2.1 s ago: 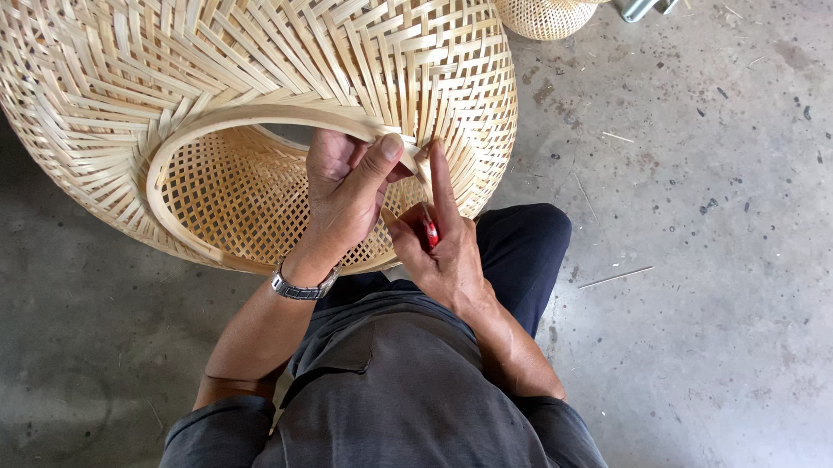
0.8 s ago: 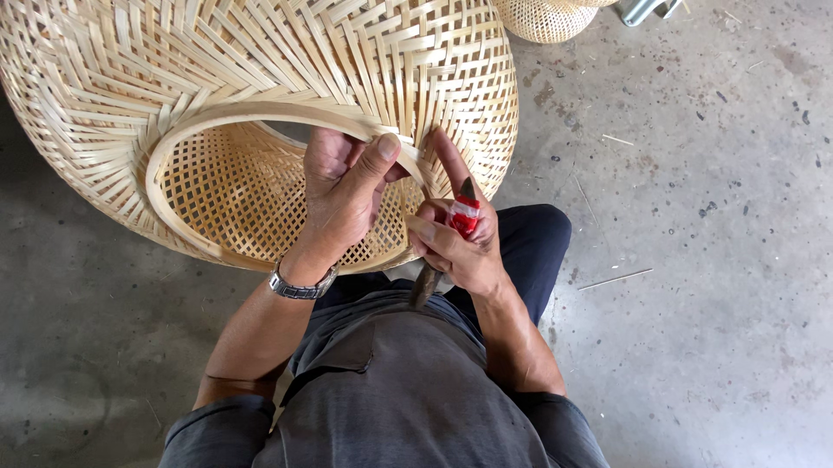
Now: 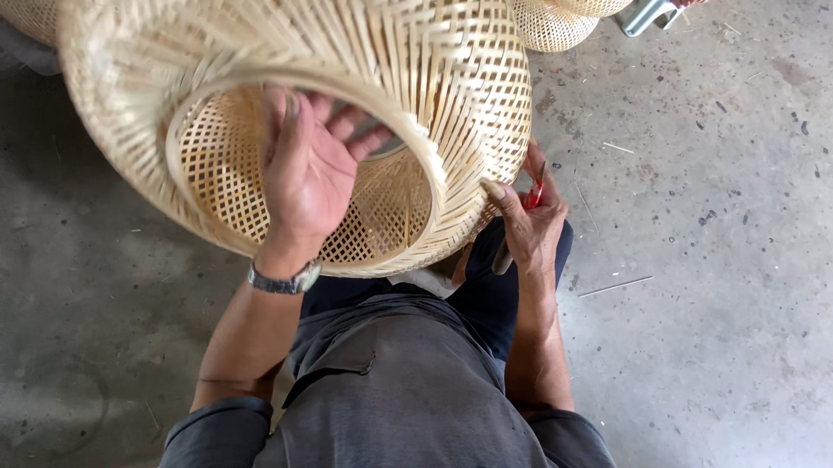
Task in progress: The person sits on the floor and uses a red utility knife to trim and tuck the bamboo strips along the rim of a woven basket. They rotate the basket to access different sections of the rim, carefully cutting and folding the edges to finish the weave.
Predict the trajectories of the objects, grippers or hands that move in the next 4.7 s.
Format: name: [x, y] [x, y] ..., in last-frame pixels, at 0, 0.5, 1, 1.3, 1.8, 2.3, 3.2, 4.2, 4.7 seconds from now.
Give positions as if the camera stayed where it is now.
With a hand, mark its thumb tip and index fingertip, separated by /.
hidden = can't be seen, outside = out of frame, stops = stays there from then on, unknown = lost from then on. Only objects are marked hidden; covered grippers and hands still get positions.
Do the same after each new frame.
large woven bamboo basket: [297, 97] [257, 94] [265, 99] [263, 95] [269, 91] [270, 95] [268, 92] [296, 120] [300, 124]
knife with red wrap and wooden handle: [526, 211] [515, 221] [457, 240] [461, 230] [480, 211] [462, 198] [472, 199] [513, 155] [512, 157]
left hand: [300, 105]/[323, 88] [321, 98]/[311, 68] [323, 132]/[310, 104] [388, 141]/[364, 92] [406, 153]/[344, 91] [411, 162]/[362, 104] [414, 164]/[365, 93] [426, 172]/[353, 95] [429, 184]/[356, 96]
right hand: [489, 182]/[526, 138] [484, 191]/[510, 160] [413, 232]/[434, 161] [441, 225]/[440, 158] [463, 207]/[487, 156] [437, 196]/[462, 153] [437, 196]/[465, 148] [473, 174]/[448, 138] [482, 170]/[438, 145]

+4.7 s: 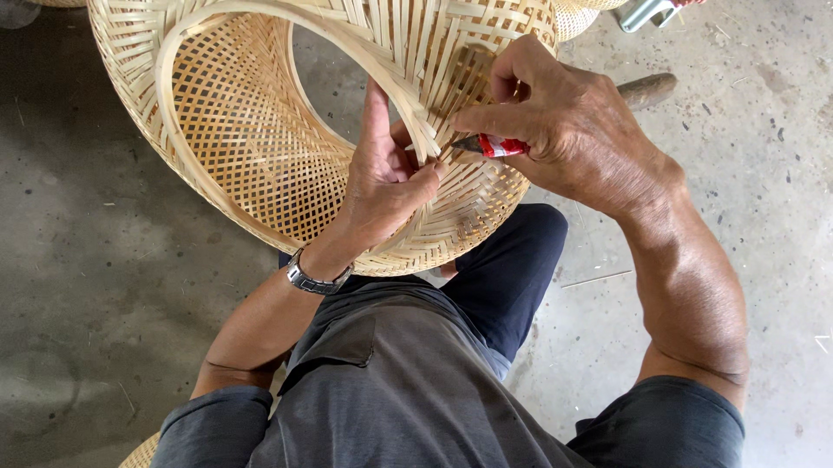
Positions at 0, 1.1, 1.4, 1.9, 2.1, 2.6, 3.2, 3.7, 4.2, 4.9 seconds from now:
large woven bamboo basket: [315, 97] [318, 99] [318, 100] [324, 93] [329, 91] [352, 97] [325, 79] [326, 76] [329, 75] [318, 74]
knife with red wrap and wooden handle: [526, 137] [507, 147] [506, 155] [543, 162] [598, 149] [570, 182] [522, 200] [520, 218] [510, 241] [489, 189]
left hand: [439, 165]/[373, 71] [435, 170]/[379, 87] [438, 169]/[382, 76] [435, 167]/[384, 71] [439, 170]/[384, 73] [339, 17]/[367, 21] [386, 76]/[397, 54] [426, 138]/[425, 98] [434, 148]/[434, 109] [442, 159]/[441, 121]
right hand: [495, 150]/[455, 121] [466, 167]/[448, 139] [477, 157]/[454, 146] [484, 157]/[486, 127] [562, 106]/[595, 69] [517, 170]/[565, 108] [481, 183]/[522, 130] [510, 178]/[513, 155] [533, 215]/[509, 195] [468, 188]/[487, 151]

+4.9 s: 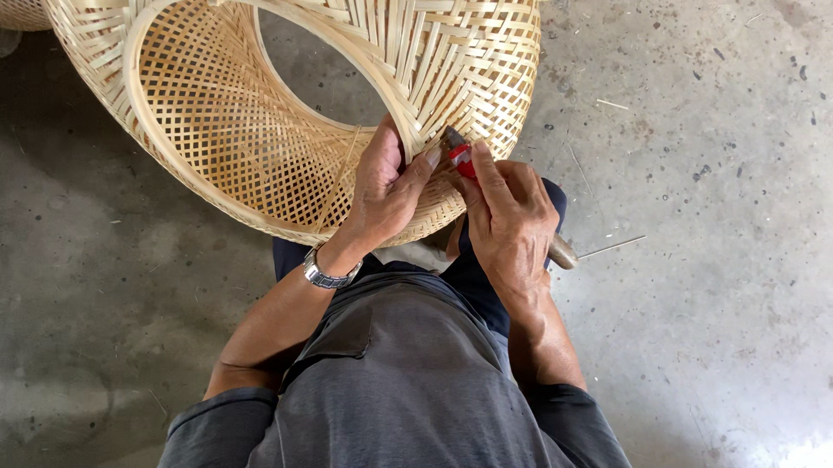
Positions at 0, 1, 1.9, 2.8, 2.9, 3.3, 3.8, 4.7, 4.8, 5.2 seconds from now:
large woven bamboo basket: [297, 72] [301, 72] [302, 68] [314, 65] [313, 65] [316, 70] stops
knife with red wrap and wooden handle: [484, 182] [477, 178] [481, 167] [474, 177] [476, 176] [472, 182] [470, 184] [465, 190] stops
left hand: [434, 152]/[430, 112] [424, 158]/[434, 104] [422, 140]/[432, 106] [421, 146]/[432, 107] [422, 146]/[433, 106] [422, 149]/[432, 128] [415, 137]/[424, 134] stops
right hand: [463, 181]/[479, 142] [451, 182]/[469, 140] [464, 188]/[464, 136] [465, 182]/[461, 136] [465, 177]/[462, 136] [454, 192]/[466, 143] [459, 186]/[460, 143] [452, 196]/[458, 148] stops

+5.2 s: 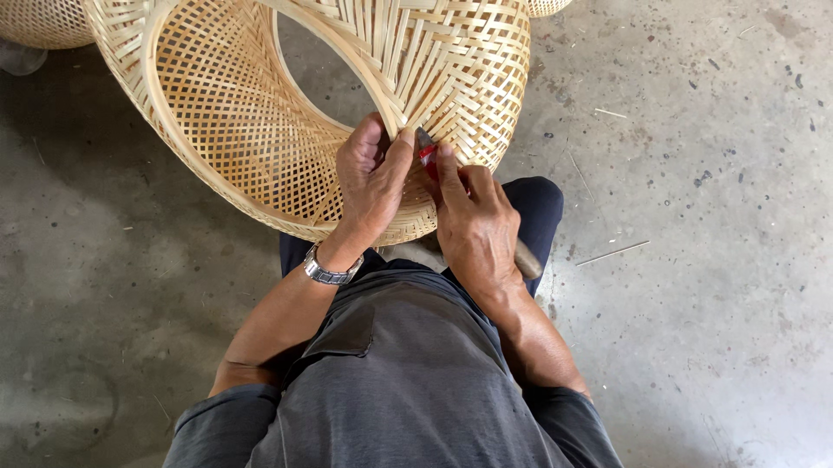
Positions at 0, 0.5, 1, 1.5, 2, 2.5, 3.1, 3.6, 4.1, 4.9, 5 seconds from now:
large woven bamboo basket: [307, 73] [311, 72] [325, 71] [335, 73] [326, 76] [325, 77] [334, 79] [343, 78] stops
knife with red wrap and wooden handle: [454, 182] [462, 182] [489, 186] [487, 202] [494, 177] [495, 172] [487, 180] [481, 186] [614, 155] [472, 188] [472, 185]
left hand: [407, 131]/[414, 129] [412, 136]/[420, 130] [419, 145]/[416, 130] [422, 144]/[424, 129] [417, 144]/[422, 119] [416, 146]/[422, 122] [415, 150]/[421, 131] [423, 157]/[426, 136] [426, 150]/[424, 130] [411, 153]/[420, 122] [408, 155]/[420, 121]
right hand: [441, 192]/[449, 146] [445, 189]/[452, 141] [473, 189]/[492, 153] [437, 203]/[465, 140] [451, 186]/[457, 120] [464, 168]/[432, 127] [448, 177]/[423, 143] [436, 200]/[428, 159] [578, 126]/[612, 100] [437, 188]/[438, 126] [436, 186]/[432, 124]

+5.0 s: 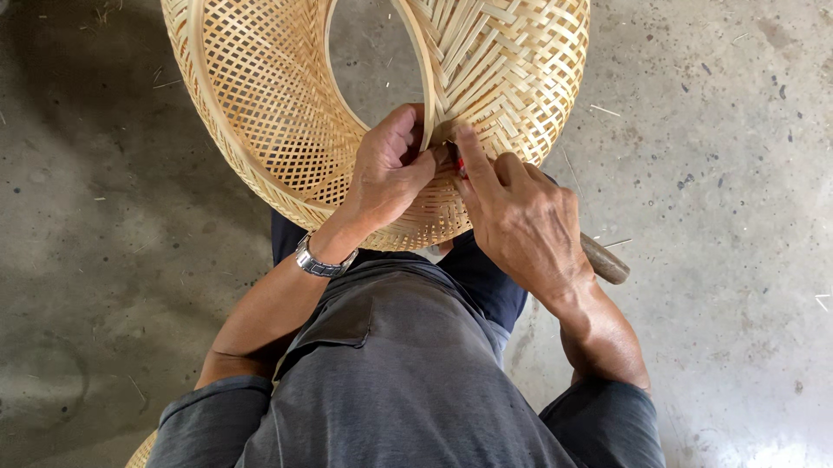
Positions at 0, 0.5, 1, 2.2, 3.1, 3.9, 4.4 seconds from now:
large woven bamboo basket: [375, 73] [376, 74] [378, 74] [376, 80] [381, 79] [394, 88] [386, 92]
knife with red wrap and wooden handle: [497, 190] [496, 192] [497, 192] [489, 200] [506, 195] [517, 169] [512, 164]
left hand: [430, 153]/[447, 121] [441, 154]/[449, 128] [431, 155]/[449, 122] [437, 152]/[449, 124] [435, 158]/[450, 126] [441, 165]/[449, 136] [438, 164]/[450, 138]
right hand: [460, 187]/[466, 125] [473, 176]/[458, 130] [464, 179]/[469, 122] [461, 193]/[455, 147] [474, 188]/[468, 129] [483, 170]/[478, 133] [482, 167]/[477, 132]

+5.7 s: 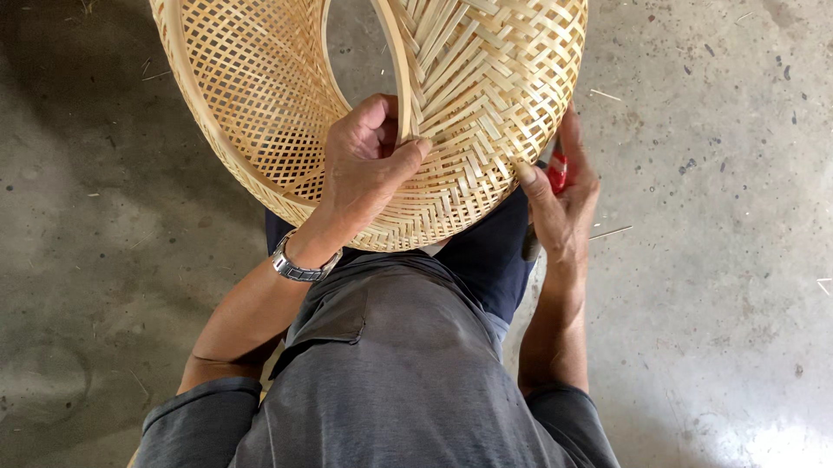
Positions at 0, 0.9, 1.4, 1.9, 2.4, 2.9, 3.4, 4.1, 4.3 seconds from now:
large woven bamboo basket: [367, 73] [377, 79] [312, 62] [317, 66] [316, 68] [363, 75] [328, 73] [311, 61] [308, 60]
knife with red wrap and wooden handle: [552, 185] [547, 207] [513, 198] [494, 189] [499, 194] [541, 178] [532, 178] [524, 175] [521, 178]
left hand: [425, 140]/[421, 121] [443, 118]/[437, 84] [436, 135]/[424, 105] [441, 143]/[425, 103] [433, 144]/[421, 107] [387, 64]/[424, 33] [417, 97]/[423, 52] [433, 130]/[405, 46] [445, 126]/[395, 43]
right hand: [527, 160]/[565, 111] [520, 183]/[550, 138] [485, 158]/[500, 151] [480, 158]/[487, 141] [477, 158]/[498, 152] [514, 150]/[550, 111] [505, 155]/[534, 108] [492, 150]/[526, 105] [489, 152]/[525, 104]

